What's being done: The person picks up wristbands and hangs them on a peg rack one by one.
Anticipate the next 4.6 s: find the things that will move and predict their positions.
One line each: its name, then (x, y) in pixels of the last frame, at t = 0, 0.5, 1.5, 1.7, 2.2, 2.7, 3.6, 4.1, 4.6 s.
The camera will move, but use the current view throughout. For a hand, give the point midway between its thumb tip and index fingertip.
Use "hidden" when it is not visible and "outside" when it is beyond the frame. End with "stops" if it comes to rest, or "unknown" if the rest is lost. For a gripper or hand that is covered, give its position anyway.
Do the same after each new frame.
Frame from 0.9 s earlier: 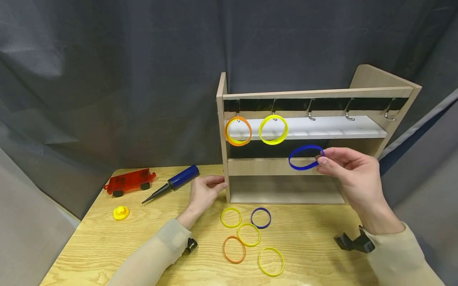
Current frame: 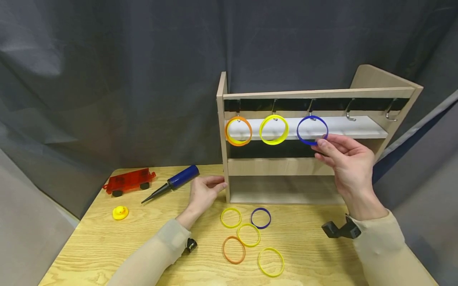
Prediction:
yellow wristband: (270, 262) (270, 262) (270, 262) (270, 262) (271, 263) (272, 265) (274, 258) (277, 243) (283, 201)
right hand: (324, 140) (323, 140) (279, 234) (278, 244) (278, 249) (279, 248) (281, 243) (287, 229) (297, 191)

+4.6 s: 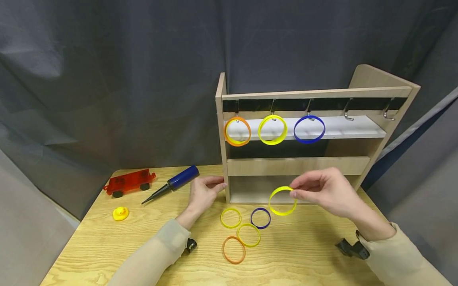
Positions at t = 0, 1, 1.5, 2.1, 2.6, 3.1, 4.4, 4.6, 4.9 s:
yellow wristband: (283, 201) (311, 127) stops
right hand: (297, 191) (329, 120) (325, 127) (309, 159) (287, 185) (275, 204) (271, 211) stops

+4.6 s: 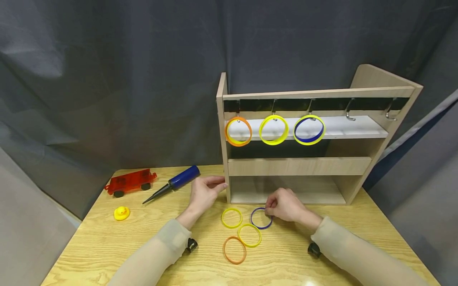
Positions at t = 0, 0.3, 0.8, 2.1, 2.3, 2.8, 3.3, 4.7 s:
blue wristband: (262, 218) (263, 219) (265, 219) (303, 193) (313, 182) (336, 150) (359, 126) (343, 130)
right hand: (272, 209) (272, 210) (274, 208) (318, 182) (329, 173) (356, 145) (380, 123) (361, 139)

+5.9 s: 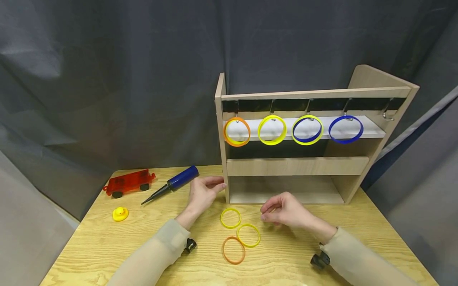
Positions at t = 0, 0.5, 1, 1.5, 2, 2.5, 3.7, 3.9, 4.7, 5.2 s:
yellow wristband: (248, 235) (248, 235) (248, 236) (248, 236) (249, 236) (251, 237) (276, 213) (281, 205) (328, 155) (353, 127)
right hand: (267, 214) (258, 223) (258, 226) (259, 225) (259, 225) (261, 224) (287, 202) (294, 195) (346, 147) (372, 121)

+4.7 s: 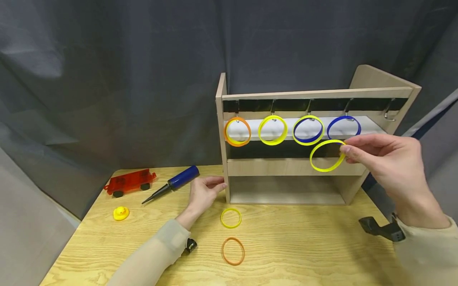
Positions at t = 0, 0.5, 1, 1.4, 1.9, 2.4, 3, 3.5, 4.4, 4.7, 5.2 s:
yellow wristband: (328, 156) (354, 127) (345, 130) stops
orange wristband: (233, 251) (233, 251) (233, 251) (233, 251) (233, 251) (233, 251) (233, 251) (233, 251) (236, 255) (240, 255) (242, 252)
right hand: (347, 147) (373, 121) (365, 126) (365, 128) (368, 135) (319, 167) (262, 210) (247, 232) (245, 241) (246, 240) (250, 238)

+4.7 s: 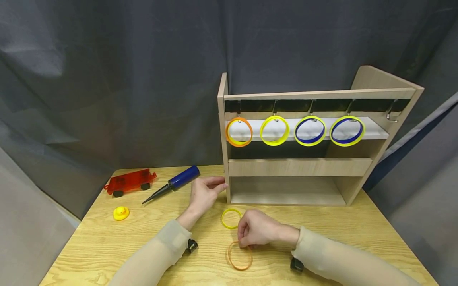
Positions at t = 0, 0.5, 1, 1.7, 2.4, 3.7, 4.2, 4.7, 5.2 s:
orange wristband: (240, 256) (243, 253) (247, 250) (258, 229) (282, 202) (398, 129) (388, 131) stops
right hand: (247, 241) (250, 238) (255, 236) (267, 217) (294, 191) (418, 125) (401, 131) (400, 132) (406, 138)

